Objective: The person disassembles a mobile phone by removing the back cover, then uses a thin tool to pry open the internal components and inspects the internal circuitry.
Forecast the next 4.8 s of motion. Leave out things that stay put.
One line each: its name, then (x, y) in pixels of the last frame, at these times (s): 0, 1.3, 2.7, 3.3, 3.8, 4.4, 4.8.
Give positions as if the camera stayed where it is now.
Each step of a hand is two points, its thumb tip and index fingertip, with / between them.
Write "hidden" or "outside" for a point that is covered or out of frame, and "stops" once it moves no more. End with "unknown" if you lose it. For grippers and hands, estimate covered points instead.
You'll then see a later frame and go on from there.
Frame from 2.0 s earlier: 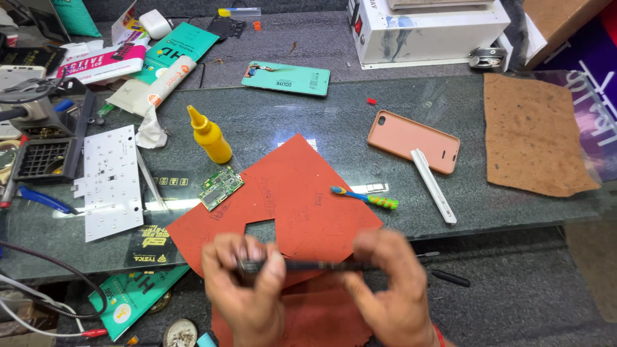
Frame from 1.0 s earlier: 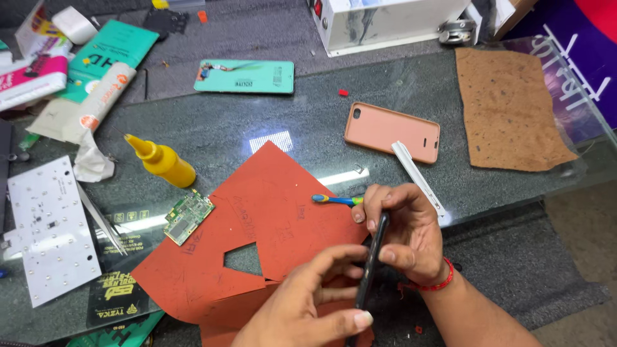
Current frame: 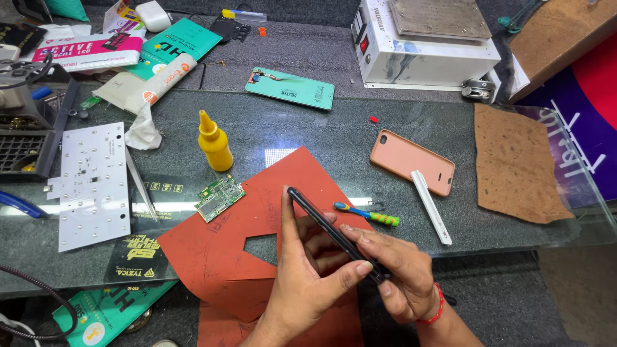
black smartphone body: (335, 237) (321, 239) (334, 236) (368, 228) (366, 228) (361, 231) (330, 232)
dark blue phone back cover: (338, 234) (328, 230) (354, 230) hidden hidden hidden (344, 234)
left hand: (359, 267)/(287, 193) (344, 268)/(292, 185) (358, 265)/(321, 192) (381, 256)/(353, 192) (380, 254)/(353, 194) (369, 257)/(353, 194) (341, 226)/(345, 191)
right hand: (383, 281)/(360, 238) (369, 267)/(370, 257) (396, 240)/(367, 204) (401, 216)/(387, 193) (396, 218)/(383, 195) (393, 218)/(375, 201) (373, 243)/(390, 191)

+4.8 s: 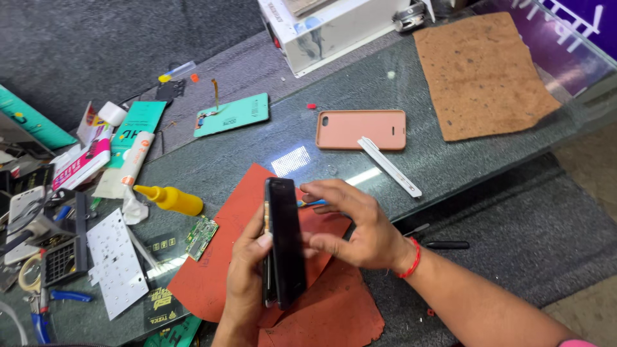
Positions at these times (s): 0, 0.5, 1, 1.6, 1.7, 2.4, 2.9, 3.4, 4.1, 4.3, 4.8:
black smartphone body: (271, 245) (265, 278) (277, 235) (246, 232) (238, 235) (249, 254) (263, 250) (260, 246) (244, 249) stops
dark blue phone back cover: (286, 241) (281, 279) (279, 228) (247, 225) (241, 229) (253, 246) (264, 240) (265, 238) (247, 241) stops
left hand: (271, 238)/(281, 199) (260, 259)/(301, 250) (253, 278)/(260, 223) (250, 239)/(190, 209) (248, 239)/(187, 213) (259, 257)/(200, 225) (273, 251)/(207, 219) (262, 241)/(206, 214) (251, 247)/(191, 226) (259, 248)/(195, 221) (284, 259)/(186, 231)
right hand: (314, 239)/(304, 188) (317, 269)/(287, 228) (312, 270)/(308, 223) (311, 245)/(296, 224) (311, 246)/(296, 230) (309, 259)/(292, 249) (314, 264)/(297, 242) (315, 260)/(314, 210) (310, 265)/(290, 243) (309, 262)/(292, 242) (312, 259)/(275, 236)

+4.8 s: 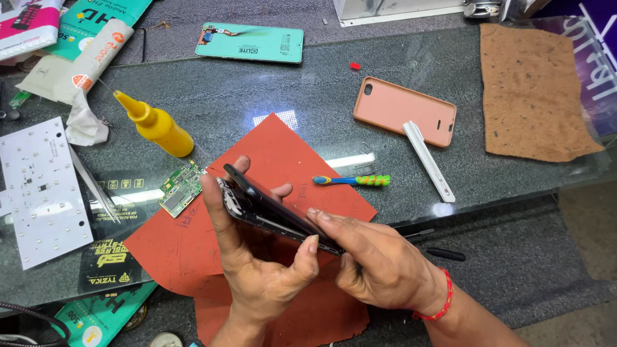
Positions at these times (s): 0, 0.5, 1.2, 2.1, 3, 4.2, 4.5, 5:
black smartphone body: (278, 222) (281, 214) (288, 210) (296, 250) (316, 212) (323, 209) (323, 212) (314, 194)
dark blue phone back cover: (282, 209) (294, 192) (292, 199) (298, 252) (316, 206) (322, 201) (322, 206) (314, 183)
blue and green toothbrush: (352, 180) (352, 180) (352, 180) (352, 180) (352, 180) (354, 157) (376, 130) (374, 131)
left hand: (316, 240)/(201, 179) (310, 236)/(210, 173) (301, 226)/(224, 153) (296, 245)/(311, 200) (287, 250)/(275, 191) (290, 245)/(275, 202) (289, 254)/(280, 207) (291, 231)/(269, 195)
right hand: (346, 247)/(324, 214) (361, 228)/(345, 199) (340, 266)/(341, 217) (345, 255)/(288, 214) (343, 237)/(319, 165) (378, 168)/(374, 149) (394, 149)/(400, 134) (355, 231)/(344, 217)

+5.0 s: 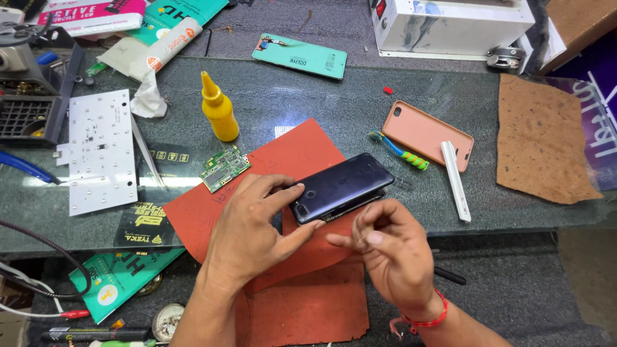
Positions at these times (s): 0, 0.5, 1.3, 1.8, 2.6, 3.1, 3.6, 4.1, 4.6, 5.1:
right hand: (374, 233)/(365, 219) (434, 213)/(404, 187) (430, 213)/(398, 187) (434, 212)/(399, 188) (428, 211)/(398, 190) (430, 209)/(397, 186) (434, 211)/(400, 187) (428, 213)/(396, 193) (379, 214)/(381, 207) (325, 212)/(327, 215)

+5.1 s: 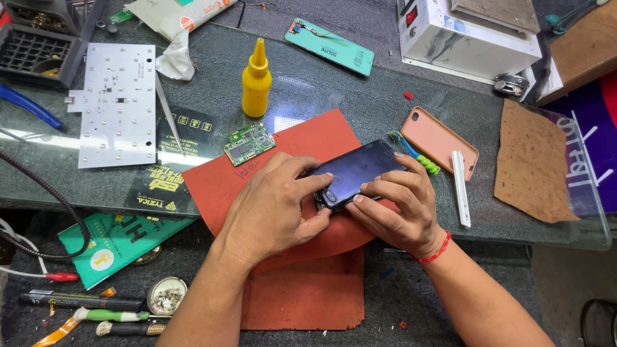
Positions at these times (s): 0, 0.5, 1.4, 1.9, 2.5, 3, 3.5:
black smartphone body: (360, 180) (356, 179) (354, 180) (350, 184) (383, 191) (383, 196) (353, 206)
dark blue phone back cover: (360, 173) (357, 172) (356, 173) (347, 144) (332, 135) stops
left hand: (325, 213)/(329, 178) (324, 214)/(326, 178) (322, 213)/(325, 179) (312, 171)/(308, 158) (361, 211)/(358, 172) (383, 223)/(380, 168) (324, 243)/(333, 216)
right hand: (346, 201)/(357, 202) (345, 200)/(351, 184) (345, 205)/(343, 190) (371, 216)/(393, 209) (380, 274)/(388, 271) (397, 302)/(399, 292) outside

